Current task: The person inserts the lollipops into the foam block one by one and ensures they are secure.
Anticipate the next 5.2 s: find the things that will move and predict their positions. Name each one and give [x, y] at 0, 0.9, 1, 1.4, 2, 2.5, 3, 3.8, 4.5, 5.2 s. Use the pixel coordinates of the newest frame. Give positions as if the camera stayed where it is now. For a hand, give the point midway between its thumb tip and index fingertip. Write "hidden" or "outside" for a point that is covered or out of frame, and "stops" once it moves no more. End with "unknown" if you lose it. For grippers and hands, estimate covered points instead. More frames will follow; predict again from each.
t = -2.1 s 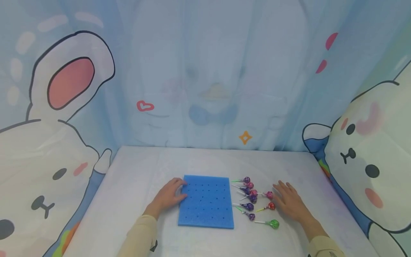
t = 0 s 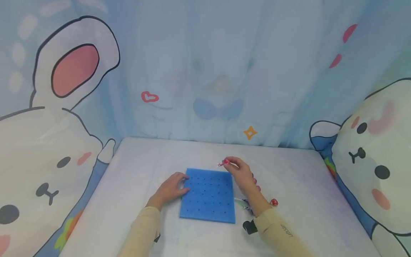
pink lollipop: [225, 162] [203, 168] [203, 169] [197, 170] stops
right hand: [237, 160] [214, 165] [213, 166] [207, 167] [207, 168] [211, 165] [229, 163] [260, 168] [261, 172] [261, 167]

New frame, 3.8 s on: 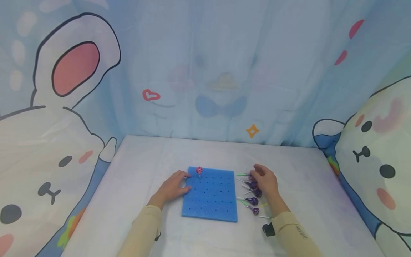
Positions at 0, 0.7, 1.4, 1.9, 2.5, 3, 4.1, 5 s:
dark pink lollipop with green stick: [251, 174] [252, 174] [252, 169] [247, 162] [237, 165] [228, 167] [222, 170] [225, 170]
right hand: [263, 167] [264, 171] [263, 166] [257, 160] [246, 162] [237, 164] [233, 167] [253, 167]

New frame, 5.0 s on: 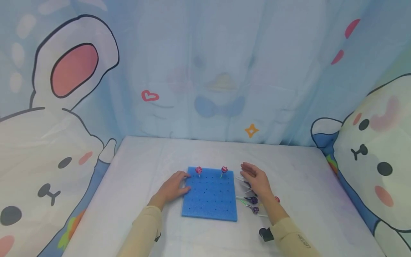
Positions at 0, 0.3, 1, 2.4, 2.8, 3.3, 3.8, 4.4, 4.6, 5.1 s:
pink lollipop: [255, 179] [255, 179] [254, 179] [251, 169] [244, 169] [236, 174] [231, 174] stops
right hand: [252, 166] [265, 168] [267, 174] [260, 165] [251, 166] [244, 170] [240, 170] [240, 172] [239, 172] [246, 169]

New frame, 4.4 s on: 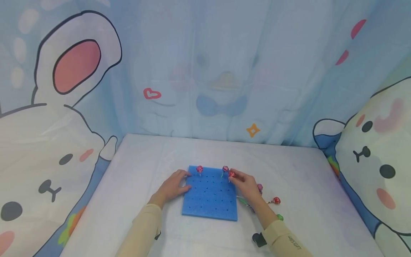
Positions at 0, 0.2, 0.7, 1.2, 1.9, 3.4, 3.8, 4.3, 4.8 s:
pink lollipop: [260, 186] [260, 186] [260, 186] [260, 186] [259, 186] [261, 177] [257, 173] [244, 164] [219, 172]
right hand: [241, 172] [240, 172] [247, 169] [265, 170] [269, 179] [271, 171] [266, 168] [252, 160] [227, 169]

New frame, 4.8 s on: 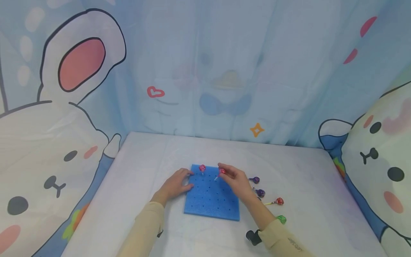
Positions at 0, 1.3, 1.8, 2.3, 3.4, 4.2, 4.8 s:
pink lollipop: [222, 171] [212, 172] stops
right hand: [230, 168] [220, 170] [220, 170] [221, 168] [265, 163] [269, 174] [267, 175]

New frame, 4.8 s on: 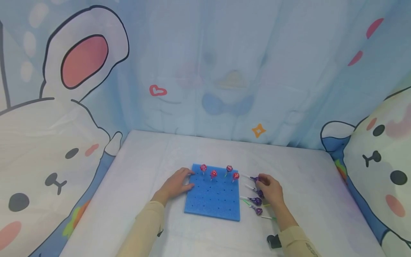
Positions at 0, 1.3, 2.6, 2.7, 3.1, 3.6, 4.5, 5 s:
purple lollipop: [258, 179] [244, 169] [212, 182] stops
right hand: [268, 176] [253, 166] [220, 179] [220, 179] [218, 180] [218, 181] [226, 176] [252, 175]

